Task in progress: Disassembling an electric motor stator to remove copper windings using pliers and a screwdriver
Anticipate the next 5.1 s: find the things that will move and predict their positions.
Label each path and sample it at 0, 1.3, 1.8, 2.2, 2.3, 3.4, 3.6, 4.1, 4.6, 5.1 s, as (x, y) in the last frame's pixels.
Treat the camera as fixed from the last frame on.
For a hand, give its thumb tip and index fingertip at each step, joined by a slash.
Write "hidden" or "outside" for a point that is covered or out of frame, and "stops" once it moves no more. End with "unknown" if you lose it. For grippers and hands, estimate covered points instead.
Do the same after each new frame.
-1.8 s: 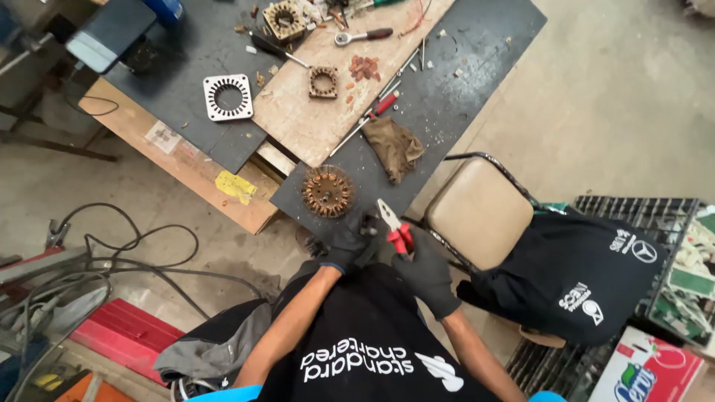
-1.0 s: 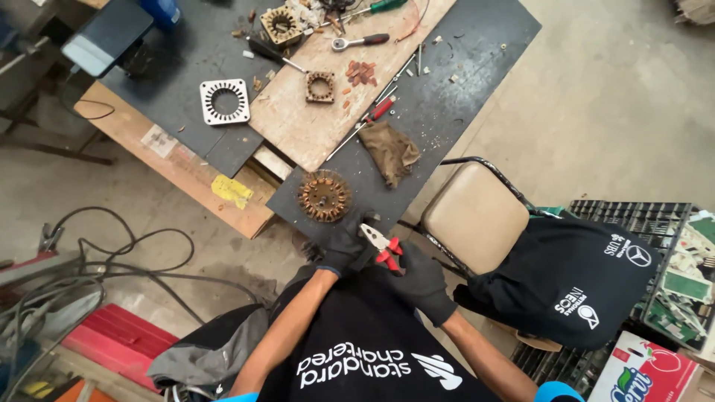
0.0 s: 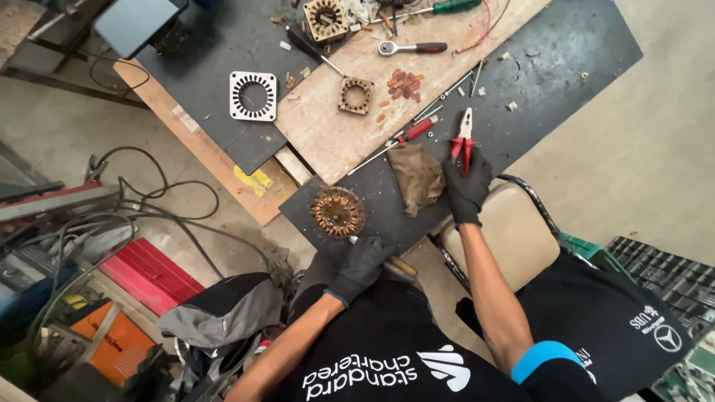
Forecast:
dark-handled diagonal cutters: (383, 258) (389, 276) (408, 278) (416, 280) (416, 279) (419, 280) (418, 278) (416, 275) (416, 279) (404, 275)
round copper-wound stator with shaft: (337, 211) (338, 208) (340, 191) (331, 202) (337, 206) (339, 200) (329, 203) (335, 201) stops
left hand: (385, 270)/(394, 251) (322, 243)/(321, 221) (369, 206)/(373, 190) (336, 217)/(332, 208) (341, 231)/(341, 220) (358, 210)/(361, 198) (334, 214)/(333, 208) (344, 210)/(343, 203) (353, 213)/(352, 199) (360, 213)/(358, 202)
right hand: (446, 159)/(471, 148) (381, 292)/(393, 280) (402, 295)/(416, 278) (411, 297)/(423, 280) (411, 298)/(421, 282) (414, 296)/(422, 278) (415, 295)/(425, 277) (412, 293)/(421, 275) (413, 298)/(417, 286) (398, 296)/(400, 273)

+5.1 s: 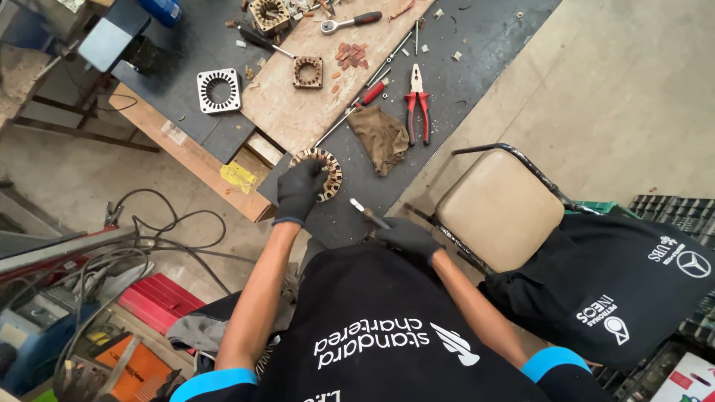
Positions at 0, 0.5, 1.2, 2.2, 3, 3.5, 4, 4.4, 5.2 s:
dark-handled diagonal cutters: (375, 219) (351, 211) (359, 215) (362, 213) (357, 212) (347, 216) (333, 216) (325, 217) (359, 235)
round copper-wound stator with shaft: (315, 174) (306, 180) (314, 174) (316, 173) (314, 175) (313, 180) (297, 197) (298, 200) (293, 265)
left hand: (327, 170)/(325, 163) (305, 182)/(303, 183) (326, 168)/(328, 162) (326, 164)/(328, 160) (325, 165)/(328, 161) (323, 185)/(325, 183) (313, 212)/(310, 213) (295, 201)/(270, 178) (304, 310)/(288, 285)
right hand: (369, 235)/(374, 222) (344, 222)/(346, 206) (356, 233)/(362, 213) (352, 232)/(350, 217) (356, 227)/(354, 214) (338, 220)/(349, 228) (339, 222)/(328, 211) (315, 220)/(335, 220) (358, 243)/(376, 240)

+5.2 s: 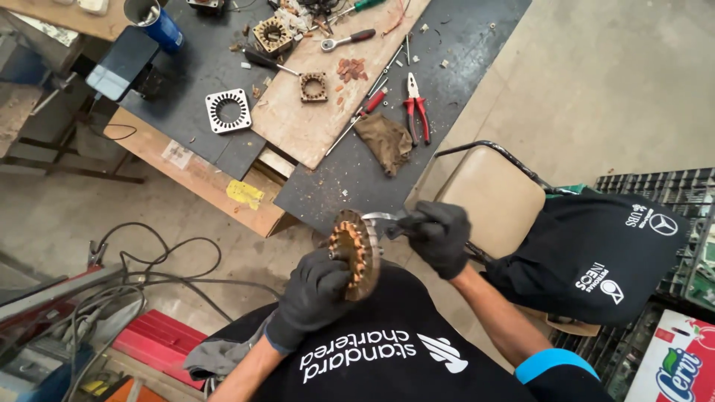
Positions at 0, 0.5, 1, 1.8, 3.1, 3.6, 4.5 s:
dark-handled diagonal cutters: (402, 222) (413, 235) (419, 233) (414, 220) (428, 261) (417, 255) (402, 260)
round copper-wound stator with shaft: (353, 255) (360, 265) (367, 273) (373, 281) (348, 234) (352, 241) (359, 230)
left hand: (370, 294)/(352, 273) (384, 306)/(349, 213) (398, 307)/(346, 215) (360, 247)/(364, 238) (352, 246)/(337, 218) (363, 268)/(349, 225) (366, 238)/(354, 215)
right hand: (402, 230)/(418, 225) (432, 232)/(438, 214) (419, 227)/(434, 223) (414, 212)/(421, 221) (469, 311)/(408, 278) (452, 294)/(417, 282) (411, 298)/(392, 294)

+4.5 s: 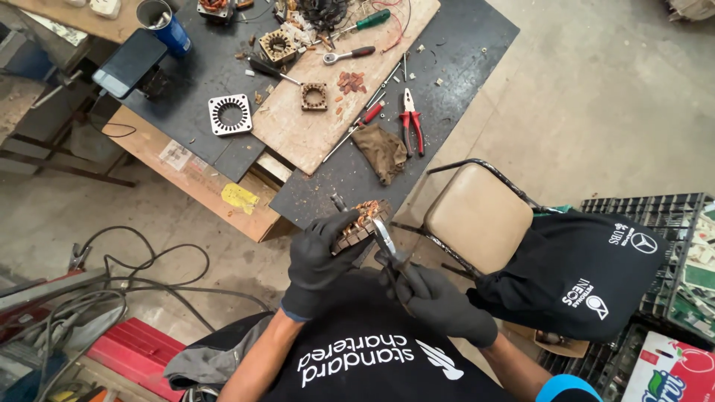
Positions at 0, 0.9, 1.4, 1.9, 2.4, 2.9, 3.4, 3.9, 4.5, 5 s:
dark-handled diagonal cutters: (397, 259) (398, 261) (393, 253) (403, 253) (419, 253) (421, 249) (419, 265) (424, 263) (412, 262) (389, 267)
round copper-wound stator with shaft: (356, 228) (352, 232) (351, 226) (352, 229) (338, 230) (339, 237) (342, 238) (333, 227) (332, 219) (333, 205)
left hand: (363, 237)/(352, 213) (359, 240)/(349, 216) (359, 231)/(347, 209) (367, 233)/(356, 213) (337, 218)/(324, 204) (334, 217)/(321, 209) (343, 213)/(334, 208) (325, 204)/(313, 202) (328, 194)/(318, 189) (325, 181)/(313, 182)
right hand: (404, 296)/(386, 292) (429, 300)/(379, 274) (408, 297)/(381, 278) (435, 298)/(382, 256) (437, 294)/(403, 257) (439, 284)/(407, 249) (442, 297)/(416, 285) (440, 290)/(425, 286) (424, 283)/(417, 284) (398, 287)/(390, 288)

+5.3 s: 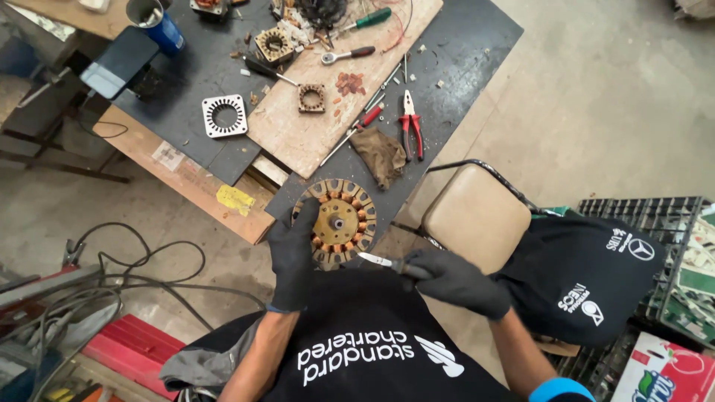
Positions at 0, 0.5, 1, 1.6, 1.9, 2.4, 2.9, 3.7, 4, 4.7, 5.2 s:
dark-handled diagonal cutters: (402, 267) (407, 226) (398, 282) (398, 222) (388, 229) (388, 241) (426, 220) (377, 215) (346, 218) (332, 217) (351, 205)
round copper-wound stator with shaft: (334, 223) (346, 237) (321, 218) (321, 246) (333, 269) (320, 267) (318, 260) (331, 247) (332, 239) (325, 239) (338, 221)
left hand: (327, 198)/(315, 193) (346, 213)/(332, 206) (313, 192)/(334, 193) (309, 215)/(342, 218) (310, 214)/(347, 224) (322, 207)/(352, 223) (309, 232)/(332, 244) (322, 247)/(342, 257) (321, 251)/(340, 258) (333, 216)/(349, 221) (288, 235)/(286, 240)
right hand: (413, 286)/(401, 278) (425, 254)/(410, 253) (409, 308)/(398, 297) (376, 249)/(371, 233) (365, 263)/(364, 250) (363, 284)/(363, 271) (404, 252)/(413, 256) (350, 245)/(357, 226) (352, 236)/(347, 226) (335, 237)/(331, 226) (341, 226)/(345, 221)

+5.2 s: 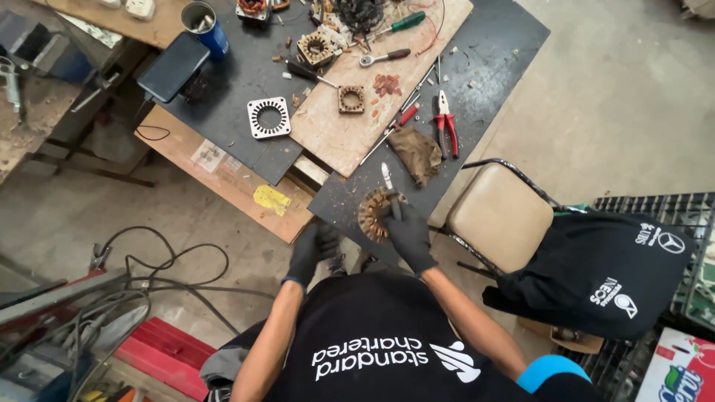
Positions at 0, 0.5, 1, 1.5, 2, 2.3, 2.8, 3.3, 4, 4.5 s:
dark-handled diagonal cutters: (393, 198) (386, 204) (433, 213) (440, 232) (424, 233) (419, 235) (398, 231) (385, 233) (382, 238) (387, 231)
round copper-wound stator with shaft: (381, 213) (375, 215) (381, 211) (385, 206) (383, 208) (381, 210) (362, 205) (353, 203) stops
left hand: (328, 229)/(326, 235) (352, 233)/(342, 219) (393, 240)/(379, 194) (397, 235)/(377, 191) (396, 237)/(379, 193) (391, 237)/(377, 194) (381, 228)/(348, 187) (364, 229)/(335, 183) stops
right hand: (384, 219)/(387, 213) (373, 217)/(376, 213) (421, 225)/(425, 218) (446, 250)/(435, 249) (433, 252)/(422, 250) (430, 252)/(419, 242) (401, 241)/(401, 213) (381, 234)/(385, 226) (381, 242)/(387, 229) (393, 242)/(392, 230)

